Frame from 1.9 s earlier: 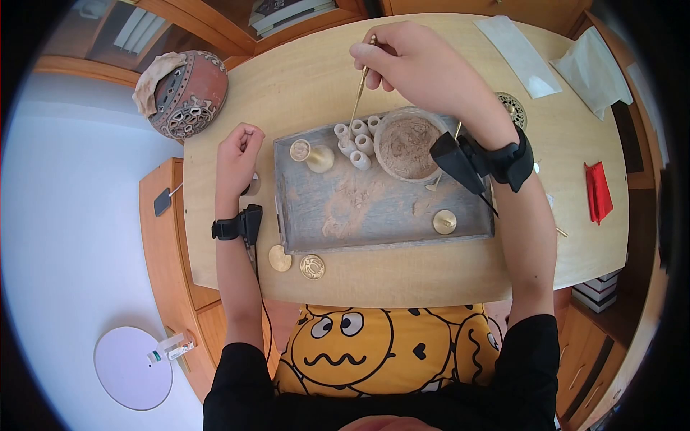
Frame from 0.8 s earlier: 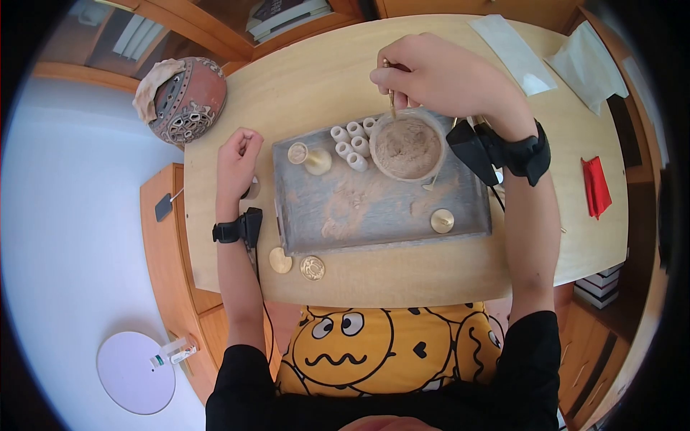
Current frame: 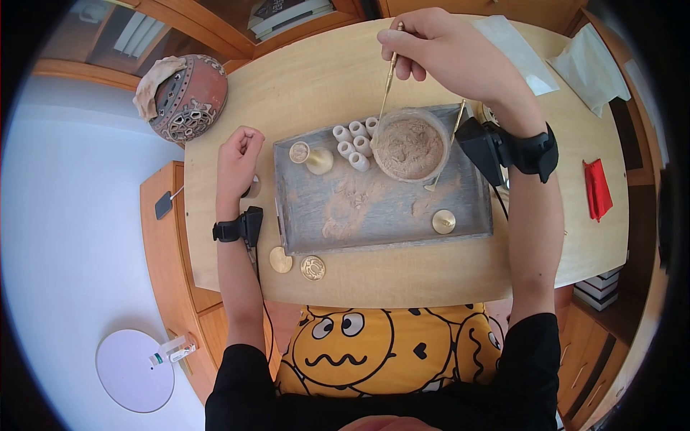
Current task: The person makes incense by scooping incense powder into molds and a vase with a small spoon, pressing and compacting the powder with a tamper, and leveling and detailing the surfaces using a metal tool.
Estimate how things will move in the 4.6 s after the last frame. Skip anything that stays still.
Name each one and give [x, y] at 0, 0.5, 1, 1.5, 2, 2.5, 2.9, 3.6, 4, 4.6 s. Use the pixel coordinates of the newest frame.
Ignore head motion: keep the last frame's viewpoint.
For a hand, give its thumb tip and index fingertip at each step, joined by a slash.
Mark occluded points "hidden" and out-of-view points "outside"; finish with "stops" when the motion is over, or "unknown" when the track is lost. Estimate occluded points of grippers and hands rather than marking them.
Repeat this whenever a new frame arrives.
small long-handled brass spoon: [388, 86] [366, 93] [357, 104] [398, 102] [408, 97] [385, 89] [368, 91] [356, 103] [398, 98] [404, 96]
right hand: [388, 37]/[394, 60] [354, 57]/[373, 75] [346, 68]/[368, 74] [391, 66]/[406, 80] [399, 51]/[414, 71] [382, 38]/[393, 60] [360, 53]/[373, 74] [346, 67]/[372, 76] [387, 60]/[407, 73] [393, 54]/[409, 73]

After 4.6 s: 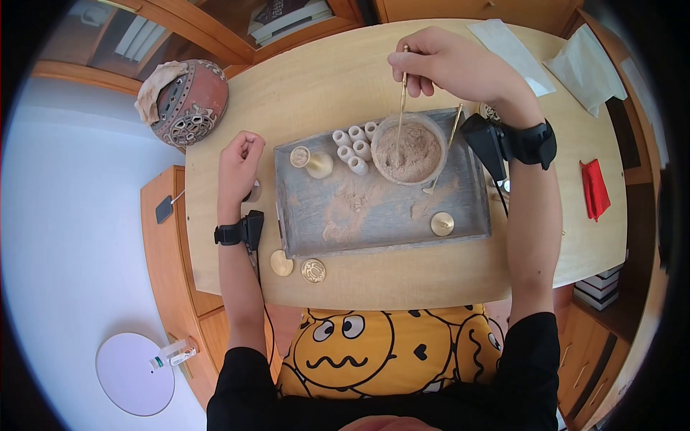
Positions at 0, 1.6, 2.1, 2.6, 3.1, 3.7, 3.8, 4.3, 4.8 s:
small long-handled brass spoon: [402, 101] [377, 91] [400, 102] [403, 91] [361, 88] [358, 87] [356, 87] [344, 96] [407, 86]
right hand: [391, 59]/[406, 78] [367, 51]/[385, 62] [388, 70]/[405, 87] [397, 43]/[409, 66] [366, 45]/[371, 66] [358, 48]/[365, 64] [354, 49]/[365, 65] [336, 67]/[352, 68] [395, 43]/[411, 61]

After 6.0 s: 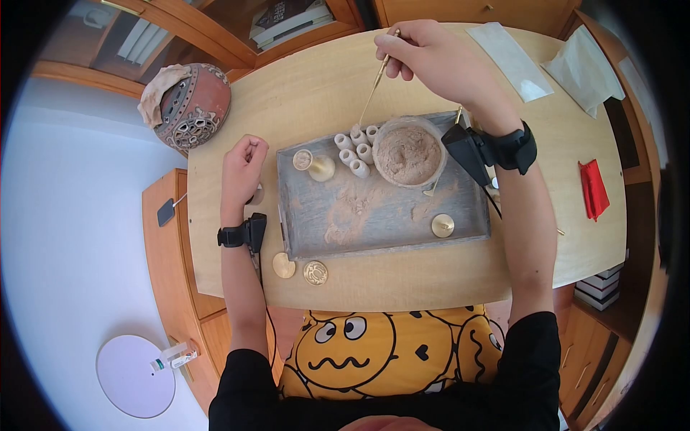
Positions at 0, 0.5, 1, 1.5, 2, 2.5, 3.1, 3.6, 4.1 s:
small long-handled brass spoon: [376, 83] [369, 87] [368, 88] [397, 103] [401, 95] [372, 96] [362, 103] [359, 110] [412, 92]
right hand: [378, 39]/[385, 60] [365, 49]/[379, 64] [360, 52]/[376, 60] [387, 65]/[402, 80] [389, 53]/[404, 75] [365, 57]/[375, 79] [353, 68]/[370, 79] [348, 77]/[369, 84] [401, 50]/[416, 66]

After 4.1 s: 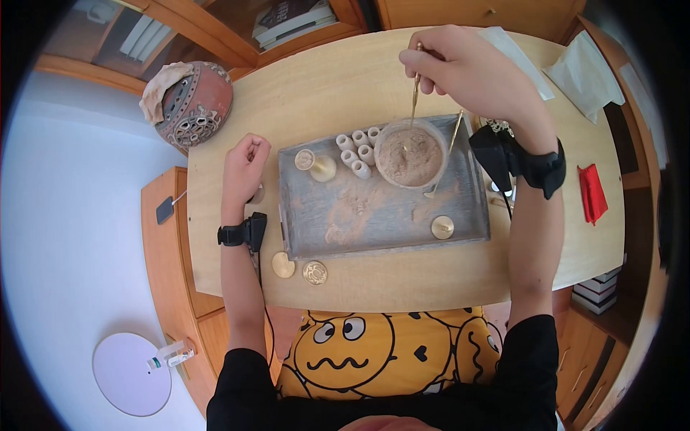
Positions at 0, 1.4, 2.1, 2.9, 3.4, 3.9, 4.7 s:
small long-handled brass spoon: [415, 95] [376, 96] [393, 111] [389, 94] [357, 104] [367, 95] [405, 107]
right hand: [406, 53]/[420, 69] [369, 59]/[383, 73] [383, 77]/[401, 92] [384, 50]/[393, 73] [348, 69]/[360, 84] [360, 59]/[377, 73] [390, 66]/[405, 87]

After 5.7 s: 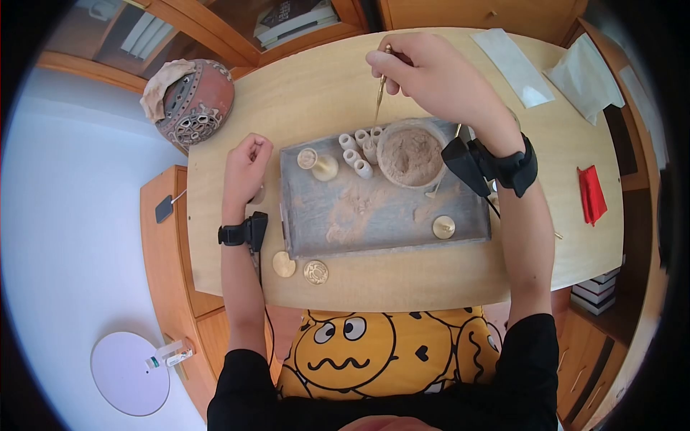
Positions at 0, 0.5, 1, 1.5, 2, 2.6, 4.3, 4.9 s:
small long-handled brass spoon: [381, 94] [411, 91] [408, 107] [392, 101] [365, 98] [405, 100] [368, 109] [399, 112]
right hand: [374, 56]/[388, 73] [406, 48]/[421, 60] [398, 71]/[411, 90] [389, 55]/[398, 77] [361, 58]/[370, 79] [398, 60]/[418, 74] [359, 77]/[376, 87] [387, 74]/[404, 91]

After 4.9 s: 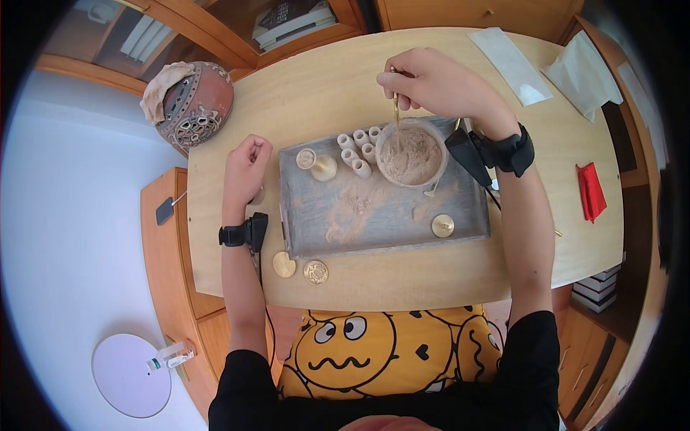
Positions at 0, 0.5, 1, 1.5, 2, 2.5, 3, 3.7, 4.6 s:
small long-handled brass spoon: [397, 112] [397, 99] [384, 96] [362, 98] [357, 106] [404, 90] [399, 103] hidden [356, 106]
right hand: [384, 74]/[402, 91] [391, 52]/[400, 76] [378, 53]/[387, 76] [358, 58]/[368, 79] [348, 68]/[364, 77] [395, 46]/[411, 58] [388, 59]/[401, 83] unknown

